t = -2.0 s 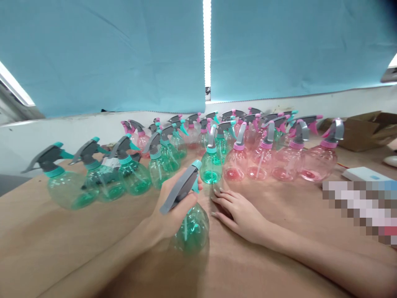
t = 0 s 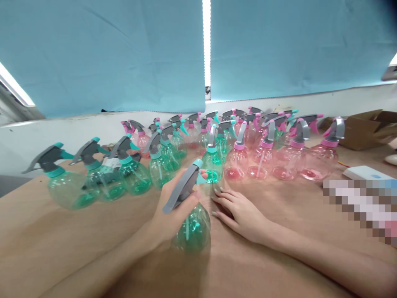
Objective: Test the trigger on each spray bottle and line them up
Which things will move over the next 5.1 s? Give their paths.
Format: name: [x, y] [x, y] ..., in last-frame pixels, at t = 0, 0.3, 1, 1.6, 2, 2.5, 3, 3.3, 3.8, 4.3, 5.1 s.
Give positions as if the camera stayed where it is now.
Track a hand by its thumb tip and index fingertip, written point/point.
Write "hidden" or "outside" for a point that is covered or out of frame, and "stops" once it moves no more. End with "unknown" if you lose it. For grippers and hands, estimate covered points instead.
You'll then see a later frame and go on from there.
green spray bottle: [191, 214] [191, 214] [191, 214] [191, 214] [190, 212] [177, 191] [185, 167] [184, 165] [183, 164] [183, 164] [184, 161]
left hand: [200, 193]/[206, 174] [198, 194]/[203, 183] unknown
right hand: [216, 213]/[212, 201] [215, 213]/[212, 201] [216, 213]/[211, 201] [215, 214]/[212, 200] [214, 218]/[210, 202] [170, 213]/[178, 181] [181, 178]/[189, 160] [182, 173]/[188, 156] [200, 178]/[197, 159] [180, 174]/[190, 153] [214, 163]/[221, 149]

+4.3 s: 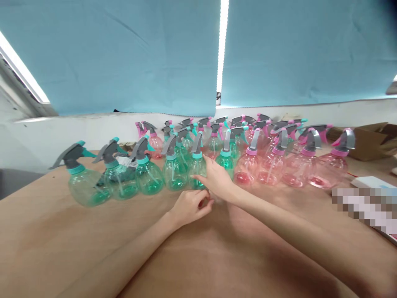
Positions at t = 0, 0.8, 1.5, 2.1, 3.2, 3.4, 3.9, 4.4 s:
green spray bottle: [225, 160] [224, 163] [231, 192] [229, 207] [226, 207] [226, 207] [229, 209] [230, 209]
left hand: [209, 202]/[207, 205] [210, 200]/[208, 205] [232, 191]/[221, 169] [235, 188]/[236, 166] [240, 193]/[238, 168] [238, 192]/[239, 167] [247, 196]/[244, 174] [248, 194]/[245, 182]
right hand: [194, 175]/[203, 155] [228, 166]/[234, 153] [222, 200]/[228, 179] [234, 241]/[234, 201] [238, 219]/[233, 204] stops

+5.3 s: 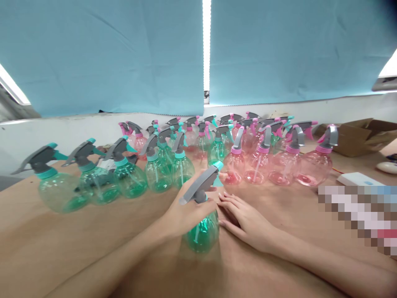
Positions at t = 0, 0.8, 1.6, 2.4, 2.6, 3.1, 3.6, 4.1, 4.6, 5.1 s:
left hand: [216, 201]/[220, 189] [223, 212]/[231, 186] [218, 206]/[218, 200] [217, 205]/[218, 198] [218, 206]/[215, 199] [218, 206]/[219, 190] [217, 202]/[217, 196] [217, 204]/[222, 190] [215, 204]/[223, 188] [215, 204]/[219, 193]

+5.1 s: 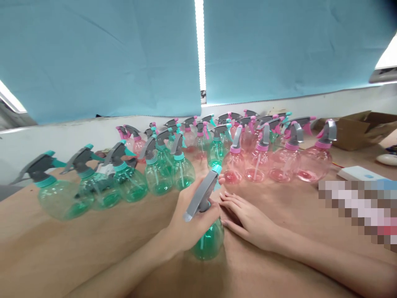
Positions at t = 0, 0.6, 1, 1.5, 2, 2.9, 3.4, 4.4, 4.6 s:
left hand: [216, 204]/[220, 193] [215, 205]/[218, 195] [216, 206]/[218, 195] [216, 205]/[219, 194] [216, 205]/[219, 196] [216, 205]/[223, 185] unknown

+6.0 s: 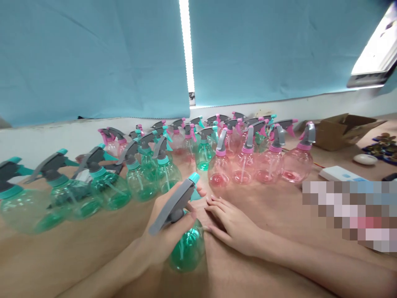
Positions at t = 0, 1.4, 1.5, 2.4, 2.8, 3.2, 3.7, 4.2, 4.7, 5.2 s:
green spray bottle: [184, 233] [180, 239] [178, 241] [186, 194] [188, 175] [189, 170] [188, 168] [188, 168] [188, 162] [188, 162]
left hand: [196, 211]/[201, 195] [194, 207]/[199, 188] [194, 207]/[198, 188] [177, 218]/[173, 194] [172, 230]/[176, 217] [172, 228]/[177, 218] [170, 226]/[175, 215] [170, 225]/[175, 216] [208, 208]/[213, 200] [219, 206]/[226, 199]
right hand: [207, 228]/[204, 212] [209, 227]/[206, 214] [212, 226]/[205, 215] [189, 200]/[195, 183] [189, 180]/[197, 167] [189, 174]/[197, 165] [188, 173]/[196, 164] [187, 176]/[197, 155] [231, 174]/[236, 162] [212, 165]/[222, 153]

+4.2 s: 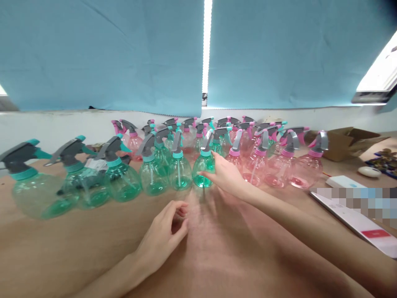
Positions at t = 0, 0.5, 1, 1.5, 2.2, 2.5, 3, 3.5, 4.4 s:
green spray bottle: [204, 164] [209, 157] stops
pink spray bottle: [233, 158] [233, 158] [236, 163] [248, 194] [215, 216] [220, 213] [216, 214] [217, 207] [221, 205]
left hand: [183, 219]/[188, 210] [221, 205]/[226, 198] [232, 204]/[238, 197] [242, 185]/[230, 166] [216, 191]/[220, 170] [215, 190]/[221, 180] [216, 192]/[224, 188] [218, 191]/[221, 183] [220, 189]/[227, 175]
right hand: [200, 172]/[210, 153] [246, 173]/[249, 162] [225, 164]/[234, 153] [229, 206]/[234, 174] [212, 255]/[209, 201] [217, 264]/[205, 206] [221, 263]/[209, 210] [222, 266]/[211, 210] [223, 245]/[216, 202]

